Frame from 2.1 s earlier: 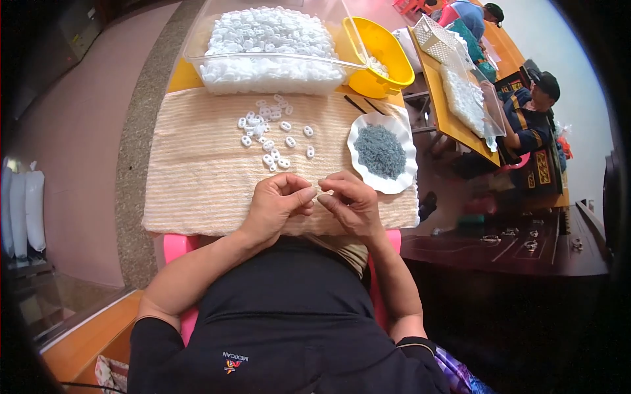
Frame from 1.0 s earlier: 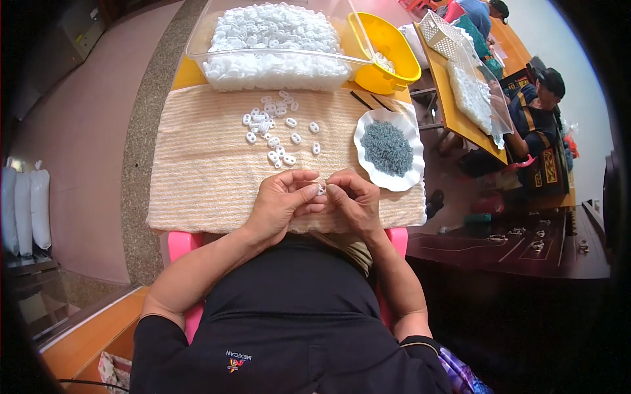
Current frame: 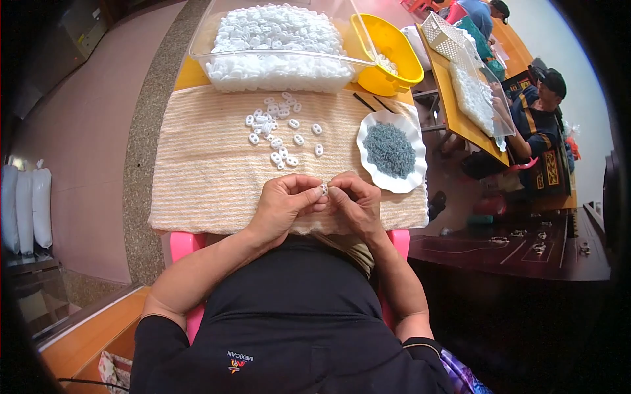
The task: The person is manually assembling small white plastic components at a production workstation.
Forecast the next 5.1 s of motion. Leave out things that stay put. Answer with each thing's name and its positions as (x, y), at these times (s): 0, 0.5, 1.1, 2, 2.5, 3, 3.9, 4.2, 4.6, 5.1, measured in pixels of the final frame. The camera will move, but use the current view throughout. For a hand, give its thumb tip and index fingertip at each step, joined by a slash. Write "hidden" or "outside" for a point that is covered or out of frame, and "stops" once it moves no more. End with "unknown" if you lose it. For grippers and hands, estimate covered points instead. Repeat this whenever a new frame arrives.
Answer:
white oval two-hole cap: (318, 150) (318, 150) (318, 150) (324, 159) (326, 163) (328, 174) (331, 175) (330, 179) (329, 181) (326, 184)
right hand: (331, 190)/(329, 189) (330, 192)/(328, 190) (330, 194)/(327, 192) (326, 153)/(324, 147) (332, 162)/(329, 155) (332, 174)/(329, 168) (334, 183)/(329, 168) (333, 186)/(328, 170) (332, 188)/(327, 173) (329, 193)/(323, 178)

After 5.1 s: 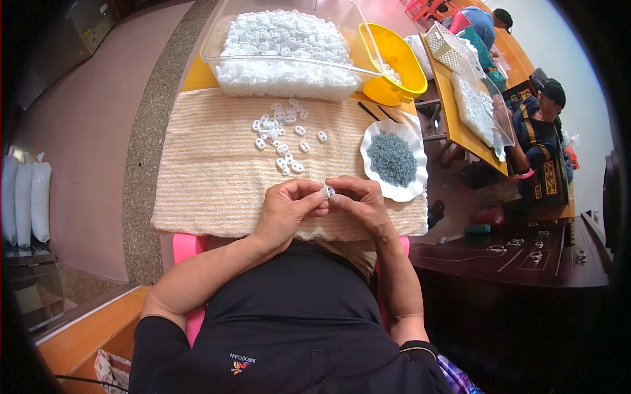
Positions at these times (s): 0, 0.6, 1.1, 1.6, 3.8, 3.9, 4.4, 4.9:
small white plastic housing: (276, 143) (276, 143) (276, 143) (276, 143) hidden hidden (318, 181) (322, 193)
left hand: (322, 193)/(322, 188) (326, 197)/(329, 196) (327, 197)/(329, 199) (324, 192)/(327, 192) (328, 195)/(331, 194) (322, 189)/(327, 188) (312, 183)/(317, 186) (311, 185)/(314, 185)
right hand: (333, 199)/(327, 185) (336, 204)/(328, 191) (334, 202)/(326, 189) (416, 90)/(420, 82) (299, 141)/(299, 140) (313, 150)/(311, 146) (323, 187)/(318, 177) (327, 200)/(326, 189)

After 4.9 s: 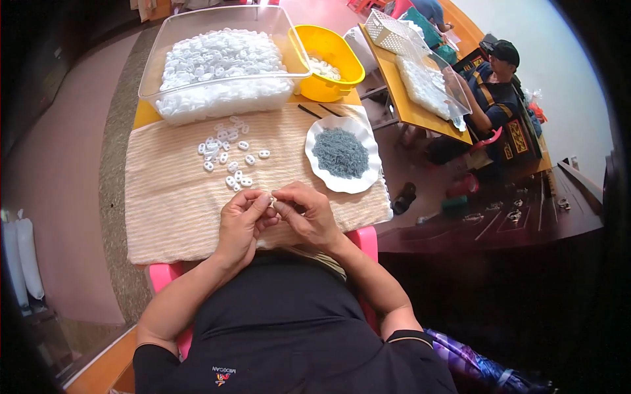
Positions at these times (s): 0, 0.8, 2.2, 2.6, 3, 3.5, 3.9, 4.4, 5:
right hand: (279, 207)/(277, 196) (351, 197)/(355, 179) (349, 198)/(353, 184) (351, 197)/(353, 189) (353, 196)/(354, 191) (355, 193)/(356, 191) (315, 200)/(316, 201) (292, 200)/(291, 202) (291, 200)/(291, 204)

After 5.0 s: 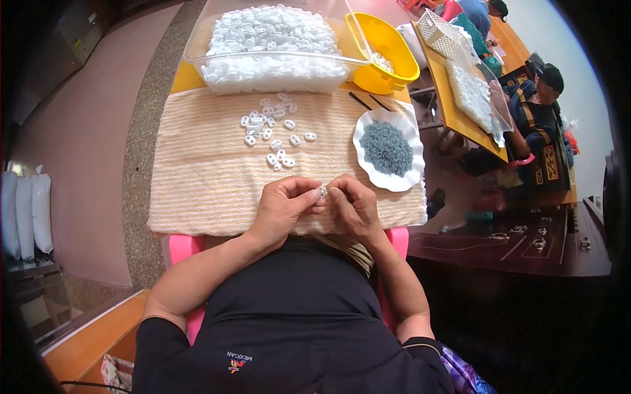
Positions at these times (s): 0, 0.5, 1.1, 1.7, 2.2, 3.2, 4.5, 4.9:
white oval two-hole cap: (311, 136) (311, 136) (311, 136) (307, 137) (325, 152) (326, 162) (329, 177) (323, 181)
right hand: (331, 188)/(331, 192) (329, 190)/(328, 194) (330, 189)/(327, 189) (317, 142)/(317, 137) (330, 150)/(328, 138) (328, 170)/(325, 157) (332, 184)/(327, 168) (330, 186)/(327, 172)

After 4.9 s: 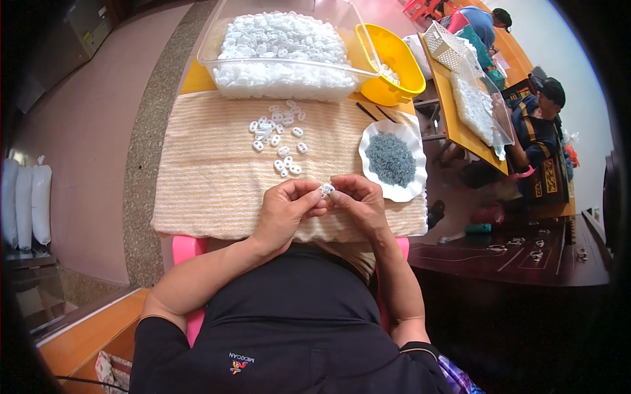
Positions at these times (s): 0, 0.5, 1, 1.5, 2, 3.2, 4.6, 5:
left hand: (318, 191)/(320, 187) (318, 192)/(321, 187) (317, 191)/(319, 188) (318, 194)/(321, 190) (323, 198)/(326, 196) (317, 189)/(319, 194) (325, 196)/(327, 196) (327, 196)/(328, 199)
right hand: (335, 194)/(332, 181) (331, 200)/(326, 183) (335, 198)/(330, 180) (331, 202)/(326, 184) (335, 207)/(328, 190) (368, 161)/(367, 148) (311, 151)/(310, 145) (288, 135)/(286, 127)

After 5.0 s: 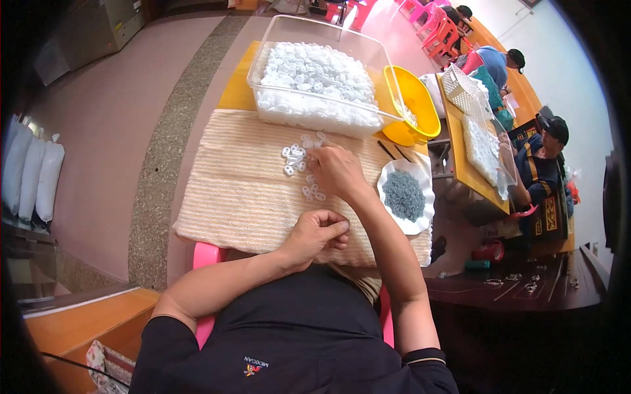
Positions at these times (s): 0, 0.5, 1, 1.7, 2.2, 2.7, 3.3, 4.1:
small white plastic housing: hidden (324, 162) (340, 216) (339, 216) (339, 217) (341, 218) (340, 218) hidden
left hand: (346, 223)/(346, 226) (344, 222)/(345, 224) (340, 220)/(343, 218) (334, 216)/(336, 209) (336, 220)/(337, 213) stops
right hand: (314, 163)/(313, 156) (333, 170)/(333, 164) (346, 217)/(341, 215) (344, 228)/(344, 215) (388, 225)/(398, 213) (386, 225)/(396, 215) (388, 230)/(398, 221) (395, 232)/(398, 224)

